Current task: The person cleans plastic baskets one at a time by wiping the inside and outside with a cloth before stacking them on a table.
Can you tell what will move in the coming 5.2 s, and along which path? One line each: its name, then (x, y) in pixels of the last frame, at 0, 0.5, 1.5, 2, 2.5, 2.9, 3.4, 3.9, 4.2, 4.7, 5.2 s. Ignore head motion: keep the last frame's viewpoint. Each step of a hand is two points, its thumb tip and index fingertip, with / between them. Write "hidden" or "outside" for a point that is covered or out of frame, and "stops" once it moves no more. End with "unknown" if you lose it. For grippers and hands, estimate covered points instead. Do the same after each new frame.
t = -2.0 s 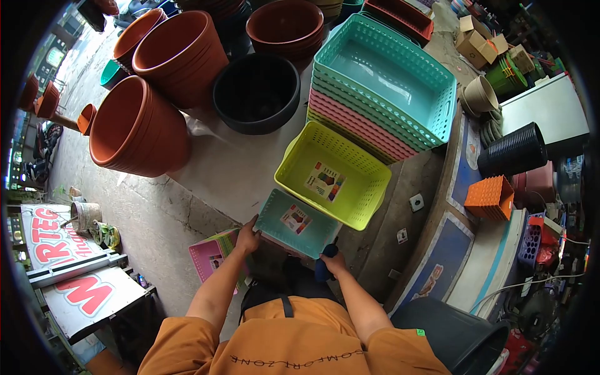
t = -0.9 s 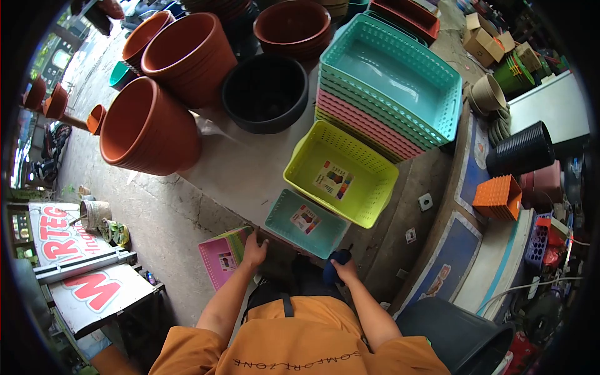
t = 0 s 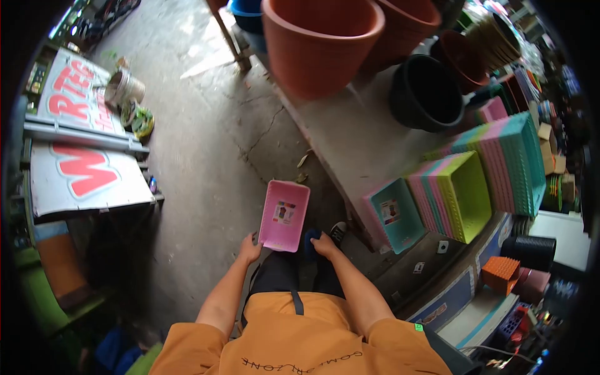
small pink plastic basket: (284, 216) (283, 215) (280, 225) (310, 267) (286, 254) (266, 235) (279, 225) (296, 259) (282, 261) (272, 265) (271, 233)
dark blue cloth: (311, 241) (305, 227) (334, 275) (299, 242) (281, 235) (265, 258) (258, 259) (274, 292) (257, 298) (298, 230) (253, 290)
left hand: (263, 242)/(254, 233) (266, 235)/(261, 226) (245, 252)/(249, 208) (258, 299)/(249, 227) (236, 291)/(227, 216) (214, 281)/(206, 199) (233, 274)/(212, 204) (264, 285)/(241, 237) (238, 286)/(225, 227) (229, 294)/(226, 229) (234, 271)/(223, 211)
right hand: (311, 239)/(315, 232) (298, 233)/(303, 225) (321, 284)/(341, 269) (279, 267)/(264, 237) (258, 263)/(250, 228) (247, 285)/(255, 249) (244, 265)/(243, 261) (300, 283)/(262, 262) (258, 314)/(226, 308) (293, 251)/(287, 223) (247, 319)/(243, 283)

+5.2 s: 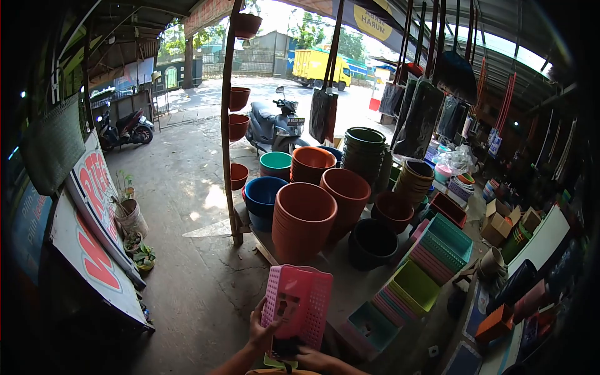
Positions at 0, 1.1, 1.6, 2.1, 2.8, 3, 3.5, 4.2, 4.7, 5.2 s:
small pink plastic basket: (297, 307) (296, 328) (292, 341) (280, 340) (286, 308) (288, 305) (301, 311) (300, 334) (290, 310) (290, 312)
dark blue cloth: (286, 348) (300, 319) (331, 315) (308, 321) (298, 337) (319, 334) (357, 312) (323, 293) (300, 331) (348, 333)
left hand: (280, 323)/(269, 300) (286, 316)/(283, 323) (282, 330)/(276, 337) (293, 341)/(298, 328) (254, 300)/(269, 293) (247, 301)/(264, 293) (262, 305)/(277, 298) (271, 305)/(288, 304) (247, 293)/(266, 285) (260, 294)/(269, 290)
right hand: (283, 366)/(276, 350) (297, 346)/(294, 320) (325, 326)/(326, 315) (294, 340)/(306, 314) (288, 366)/(286, 338) (295, 357)/(312, 333) (359, 324)/(353, 317) (304, 316)/(316, 287) (288, 355)/(295, 327) (356, 331)/(347, 338)

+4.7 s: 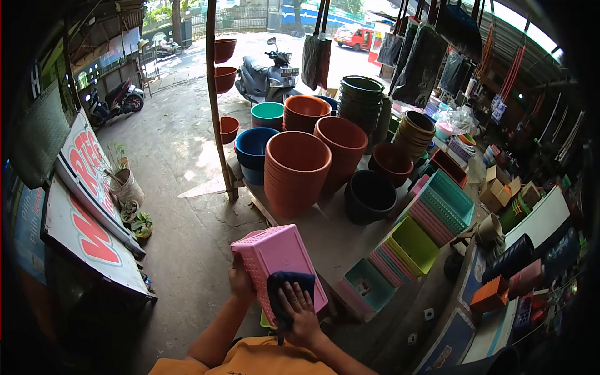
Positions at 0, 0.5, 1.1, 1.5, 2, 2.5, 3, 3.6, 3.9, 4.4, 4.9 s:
small pink plastic basket: (278, 269) (280, 271) (326, 302) (363, 295) (373, 284) (375, 284) (371, 285) stops
small lime green plastic basket: (267, 320) (267, 320) (267, 320) (267, 320) (267, 320) (267, 320) (267, 320) (267, 320) (267, 320) (267, 320) (257, 269)
dark blue cloth: (290, 293) (342, 294) (371, 311) (399, 315) (394, 306) (394, 307) (391, 307) (386, 320) (373, 331) (309, 321) (292, 319)
left hand: (232, 253)/(253, 242) (247, 252)/(257, 247) (337, 334)/(341, 326) (331, 287)/(324, 280) (348, 273)/(346, 271) (350, 270)/(348, 269) (346, 273)/(343, 269) (341, 285)/(335, 278) (309, 305)/(305, 303) (259, 330)/(251, 327) (265, 322)/(259, 319)
right hand: (278, 320)/(283, 289) (351, 293)/(341, 299) (360, 314)/(368, 304) (389, 314)/(398, 306) (390, 302)/(398, 300) (390, 303)/(396, 301) (387, 304)/(395, 301) (384, 315)/(389, 312) (374, 327)/(377, 330) (309, 317)/(310, 314) (290, 313)/(300, 308)

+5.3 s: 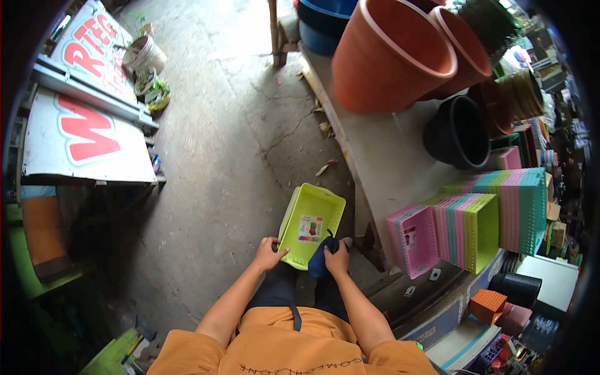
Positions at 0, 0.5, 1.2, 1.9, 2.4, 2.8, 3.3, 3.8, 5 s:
small lime green plastic basket: (310, 227) (347, 225) (381, 270) (357, 262) (347, 227) (374, 234) (376, 264) (374, 261) (345, 262)
dark blue cloth: (323, 256) (375, 284) (382, 269) (355, 264) (336, 291) (327, 290) (405, 318) (418, 241) (352, 324)
left hand: (287, 251)/(277, 241) (323, 259)/(311, 206) (340, 330)/(336, 254) (311, 345)/(300, 258) (295, 302)/(290, 240) (316, 314)/(310, 244) (346, 317)/(337, 253) (348, 305)/(346, 240) (327, 305)/(327, 265)
right hand: (326, 247)/(339, 241) (383, 277)/(391, 266) (341, 288)/(373, 257) (319, 292)/(355, 257) (315, 316)/(318, 283) (312, 309)/(299, 292) (450, 306)/(413, 282) (398, 266)/(411, 231) (356, 330)/(346, 323)

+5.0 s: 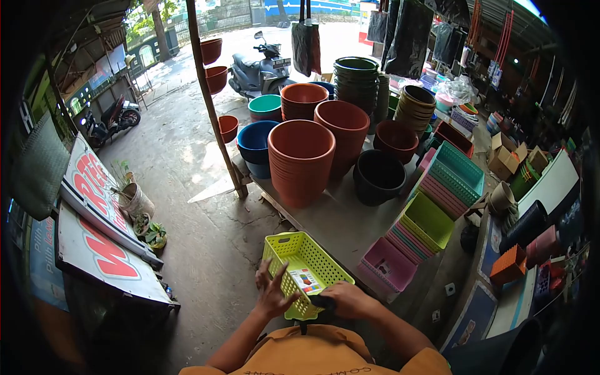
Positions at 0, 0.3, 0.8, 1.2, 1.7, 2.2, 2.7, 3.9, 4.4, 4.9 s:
small lime green plastic basket: (306, 274) (298, 291) (304, 293) (302, 284) (302, 285) (293, 237) (305, 240) (306, 277) (300, 258) (306, 256)
dark blue cloth: (322, 301) (324, 289) (315, 279) (332, 251) (325, 236) (310, 280) (353, 260) (320, 247) (336, 275) (380, 277)
left hand: (302, 296)/(286, 267) (304, 296)/(292, 291) (280, 272)/(284, 284) (276, 272)/(277, 286) (291, 251)/(298, 260) (267, 235)/(283, 229) (271, 244)/(286, 234) (270, 254)/(291, 247) (259, 245)/(283, 236) (265, 247)/(289, 239)
right hand: (329, 306)/(317, 301) (336, 294)/(328, 290) (314, 300)/(309, 271) (329, 263)/(329, 248) (313, 266)/(310, 233) (304, 306)/(294, 281) (342, 273)/(345, 258) (305, 271)/(312, 238) (315, 304)/(322, 273) (383, 280)/(381, 277)

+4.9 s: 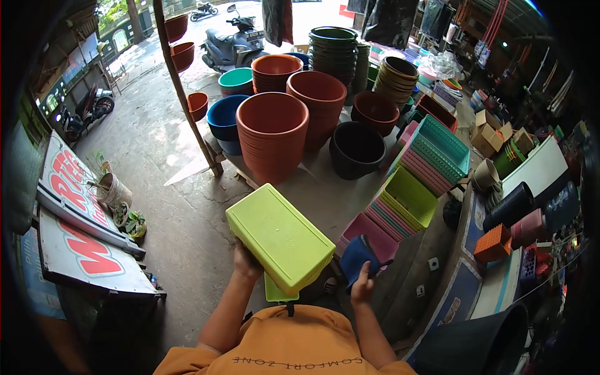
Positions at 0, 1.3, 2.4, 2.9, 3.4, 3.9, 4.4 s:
small lime green plastic basket: (279, 239) (375, 243) (371, 239) stops
small lime green plastic basket: (279, 292) (279, 292) (279, 292) (279, 292) (284, 278) (284, 280) (290, 280)
dark blue cloth: (359, 260) (398, 272) (391, 270) (345, 271) (292, 266) (281, 257) (307, 266)
left hand: (235, 233)/(259, 223) (348, 233)/(345, 229) (330, 257)/(328, 254) (285, 300)/(282, 299) (280, 304)/(272, 307) (277, 299)/(276, 305) (266, 298)/(253, 289)
right hand: (362, 264)/(361, 259) (397, 262)/(399, 266) (394, 270)/(393, 271) (348, 272)/(343, 270) (293, 264)/(292, 260) (282, 257)/(281, 250) (308, 259)/(309, 252)

